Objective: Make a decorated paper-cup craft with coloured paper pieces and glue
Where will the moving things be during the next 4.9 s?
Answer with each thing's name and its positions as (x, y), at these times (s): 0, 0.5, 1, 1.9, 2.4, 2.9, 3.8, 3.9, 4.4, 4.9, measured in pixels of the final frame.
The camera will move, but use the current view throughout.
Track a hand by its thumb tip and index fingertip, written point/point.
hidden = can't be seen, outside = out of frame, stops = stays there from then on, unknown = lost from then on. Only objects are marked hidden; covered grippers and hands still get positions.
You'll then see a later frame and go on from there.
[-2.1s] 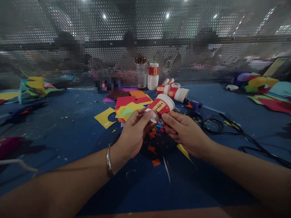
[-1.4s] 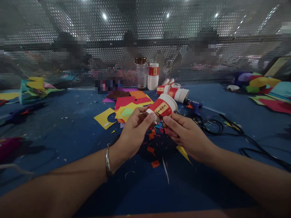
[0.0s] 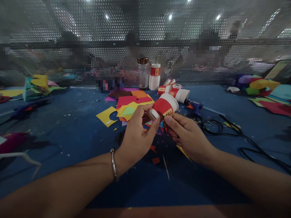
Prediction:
red and white paper cup: (164, 107) (164, 105) (165, 107) (165, 106) (164, 105) (165, 105) (164, 107) (164, 107) (160, 103) (159, 103)
left hand: (162, 118)/(157, 109) (159, 112)/(157, 110) (162, 118)/(157, 106) (161, 117)/(159, 108) (160, 115)/(156, 108) (162, 117)/(160, 110) (163, 120)/(160, 109) (163, 120)/(160, 109) (160, 117)/(151, 100) (156, 118)/(151, 100)

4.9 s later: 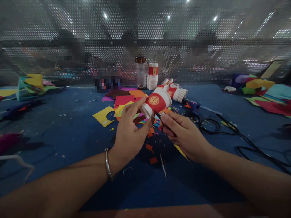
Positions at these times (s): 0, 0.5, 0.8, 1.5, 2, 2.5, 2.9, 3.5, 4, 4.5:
red and white paper cup: (156, 102) (160, 105) (160, 106) (160, 105) (160, 105) (159, 106) (161, 105) (160, 102) (158, 103) (158, 104)
left hand: (153, 118)/(148, 99) (158, 116)/(147, 106) (158, 118)/(149, 110) (156, 115)/(150, 108) (156, 116)/(148, 108) (157, 116)/(148, 109) (158, 117)/(149, 108) (158, 114)/(150, 108) (158, 116)/(148, 110) (158, 117)/(148, 112)

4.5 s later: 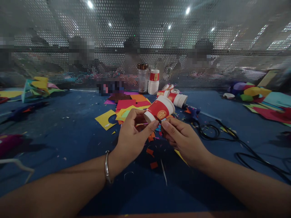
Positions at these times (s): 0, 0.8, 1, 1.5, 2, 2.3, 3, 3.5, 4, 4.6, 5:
red and white paper cup: (160, 109) (160, 110) (160, 110) (158, 111) (150, 113) (151, 113) (156, 116) stops
small dark thread snips: hidden hidden hidden (158, 120) (161, 118) (160, 118) (159, 121) (160, 122) (170, 115) (159, 122) (160, 122)
left hand: (159, 121)/(150, 116) (159, 121)/(149, 116) (156, 118)/(149, 116) (161, 125)/(152, 118) (147, 112)/(146, 112) (148, 111)/(148, 112) (148, 113)/(154, 114) (149, 114)/(155, 116) (157, 119)/(153, 109) (157, 120)/(153, 111) (157, 121)/(151, 112)
right hand: (161, 121)/(165, 134) (161, 121)/(165, 133) (161, 120)/(164, 133) (161, 120)/(165, 132) (163, 118)/(166, 127) (162, 121)/(164, 127) (161, 126)/(164, 129) (162, 126)/(165, 130) (168, 116)/(170, 125) (162, 125)/(164, 129) (162, 126)/(164, 131)

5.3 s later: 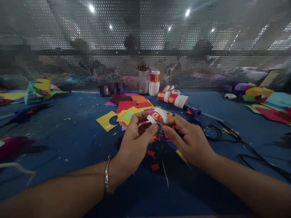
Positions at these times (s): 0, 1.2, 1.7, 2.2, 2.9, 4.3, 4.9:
small dark thread snips: (161, 125) (159, 124) (161, 124) (159, 124) (160, 123) (162, 123) (171, 114)
left hand: (157, 123)/(150, 114) (158, 124)/(147, 117) (158, 124)/(145, 116) (159, 125)/(146, 116) (160, 125)/(149, 114) (158, 123)/(149, 113) (137, 115)/(141, 117)
right hand: (163, 128)/(166, 133) (162, 127)/(166, 134) (162, 126)/(166, 135) (162, 128)/(167, 135) (163, 127)/(166, 133) (163, 126)/(166, 131) (168, 116)/(172, 121)

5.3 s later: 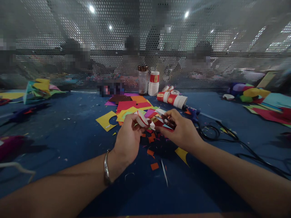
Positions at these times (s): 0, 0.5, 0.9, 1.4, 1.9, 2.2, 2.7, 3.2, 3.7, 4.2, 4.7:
red and white paper cup: (158, 119) (158, 117) (153, 116) (150, 115) (149, 120) (149, 121) (154, 132) (152, 103) (156, 89) (166, 95) (172, 98)
white paper cup base: (142, 119) (147, 120) (141, 117) (140, 115) (135, 119) (132, 119) (124, 130) (115, 142) stops
small dark thread snips: (167, 121) (166, 121) (171, 116) (169, 118) (170, 118) (171, 118) (172, 119) (190, 107) (195, 107) (196, 105) (196, 108)
red and white bottomless paper cup: (163, 97) (163, 97) (163, 97) (163, 97) (163, 97) (163, 97) (163, 97) (163, 97) (163, 97) (171, 98) hidden
left hand: (138, 114)/(142, 119) (143, 115)/(148, 119) (140, 113)/(143, 117) (143, 110)/(138, 110) (137, 112)/(136, 111) (135, 111)/(133, 110) (152, 129)/(145, 117) (152, 115)/(153, 100) (157, 95)/(156, 89) (165, 102)/(167, 91) (167, 106)/(175, 90)
right hand: (156, 127)/(165, 120) (158, 124)/(165, 120) (164, 118)/(167, 116) (163, 120)/(165, 119) (164, 120)/(167, 121) (164, 120)/(167, 122) (165, 120)/(168, 122) (183, 108)/(185, 110) (188, 110)/(191, 112) (191, 108)/(194, 111) (191, 110)/(195, 114)

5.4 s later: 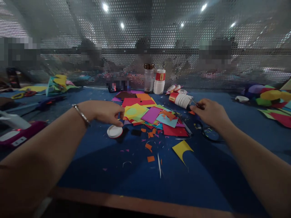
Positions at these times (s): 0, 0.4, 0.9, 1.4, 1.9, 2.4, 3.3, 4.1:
white paper cup base: (115, 131) (114, 126) (149, 126) (148, 127) (147, 122) (142, 114) (144, 119) (142, 116)
small dark thread snips: (198, 105) (190, 107) (163, 115) (163, 113) (166, 115) (158, 122) (154, 125) (153, 125)
left hand: (122, 126)/(121, 121) (118, 123)/(116, 125) (146, 120)/(147, 121) (156, 136)/(155, 122) (153, 131)/(153, 117) (147, 125)/(149, 109) (147, 131)/(154, 113) (148, 127)/(152, 112)
right hand: (191, 108)/(194, 109) (183, 110)/(186, 112) (150, 120)/(159, 123) (149, 120)/(157, 119) (153, 118)/(160, 120) (152, 123)/(155, 131) (149, 127)/(156, 137) (150, 126)/(159, 137)

